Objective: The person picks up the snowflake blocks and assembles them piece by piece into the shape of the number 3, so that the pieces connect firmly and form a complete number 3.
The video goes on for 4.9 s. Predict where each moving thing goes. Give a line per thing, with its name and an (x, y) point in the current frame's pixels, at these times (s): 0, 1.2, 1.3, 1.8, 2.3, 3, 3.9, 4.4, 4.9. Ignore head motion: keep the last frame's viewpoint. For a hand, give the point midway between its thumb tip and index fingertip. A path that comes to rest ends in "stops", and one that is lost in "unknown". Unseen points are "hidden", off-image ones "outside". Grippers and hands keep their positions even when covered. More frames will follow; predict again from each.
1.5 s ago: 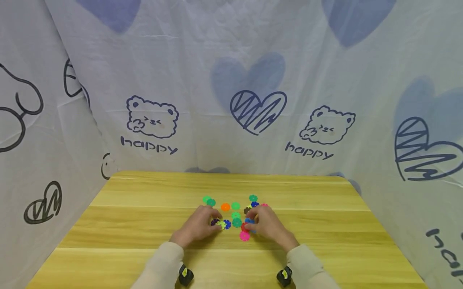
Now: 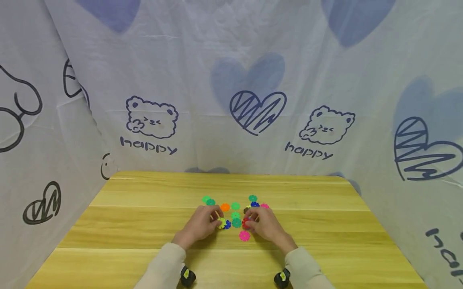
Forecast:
red snowflake block: (246, 223) (240, 217) (239, 218) (237, 221) (236, 223) (235, 224) (233, 226) (232, 224) (230, 223)
right hand: (243, 218) (237, 212) (236, 213) (235, 218) stops

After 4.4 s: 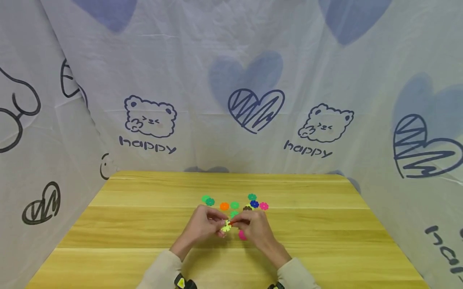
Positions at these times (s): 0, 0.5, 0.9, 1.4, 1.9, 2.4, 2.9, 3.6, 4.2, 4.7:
yellow snowflake block: (226, 226) (224, 225) (220, 223) (217, 225) (215, 226) (217, 229) stops
pink snowflake block: (243, 235) (243, 235) (243, 235) (243, 235) (243, 235) (244, 235) (244, 236) (242, 227) (238, 225) (235, 226)
right hand: (230, 219) (230, 218) (228, 220) (237, 219) (236, 225) (239, 231) (240, 233) (237, 222) (234, 221) (233, 223)

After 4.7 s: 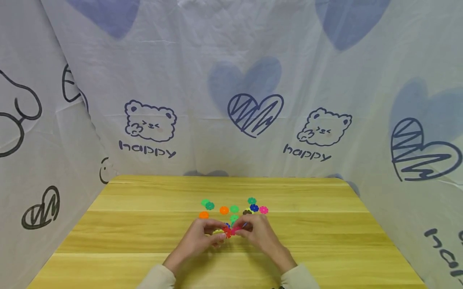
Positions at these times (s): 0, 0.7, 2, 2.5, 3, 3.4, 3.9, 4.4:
right hand: (233, 226) (232, 226) (234, 223) (235, 221) (248, 223) (248, 227) (247, 229) (249, 233)

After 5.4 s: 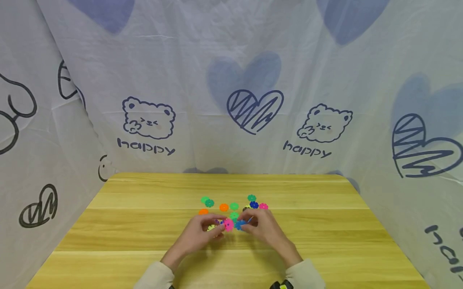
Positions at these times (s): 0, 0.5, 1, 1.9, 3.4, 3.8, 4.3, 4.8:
yellow snowflake block: (212, 229) (212, 228) (215, 235) (220, 240) (220, 240) (218, 242) (216, 243) (217, 249)

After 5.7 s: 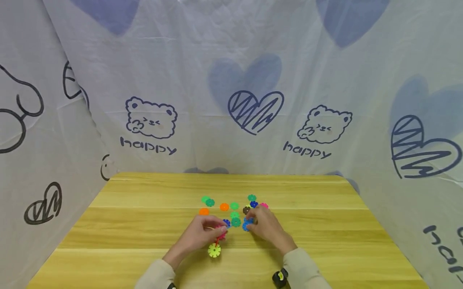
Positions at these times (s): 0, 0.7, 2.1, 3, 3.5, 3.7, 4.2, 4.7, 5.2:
light blue snowflake block: (248, 221) (248, 221) (249, 220) (238, 222) (237, 222) (236, 223) (234, 225) (233, 225) (230, 222)
right hand: (244, 220) (248, 218) (245, 214) (235, 214) (235, 215) stops

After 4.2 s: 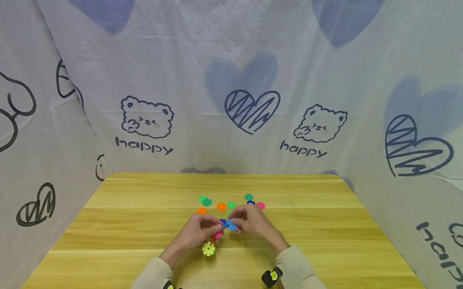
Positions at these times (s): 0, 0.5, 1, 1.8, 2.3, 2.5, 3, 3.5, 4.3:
yellow snowflake block: (208, 249) (209, 249) (212, 250) (215, 254) stops
light blue snowflake block: (244, 228) (244, 228) (244, 228) (244, 228) (244, 228) (244, 226) (244, 228) (236, 219) (232, 220)
right hand: (229, 217) (228, 217) (228, 215) (228, 212) (240, 218) (240, 222) (241, 220) (234, 214) (230, 216)

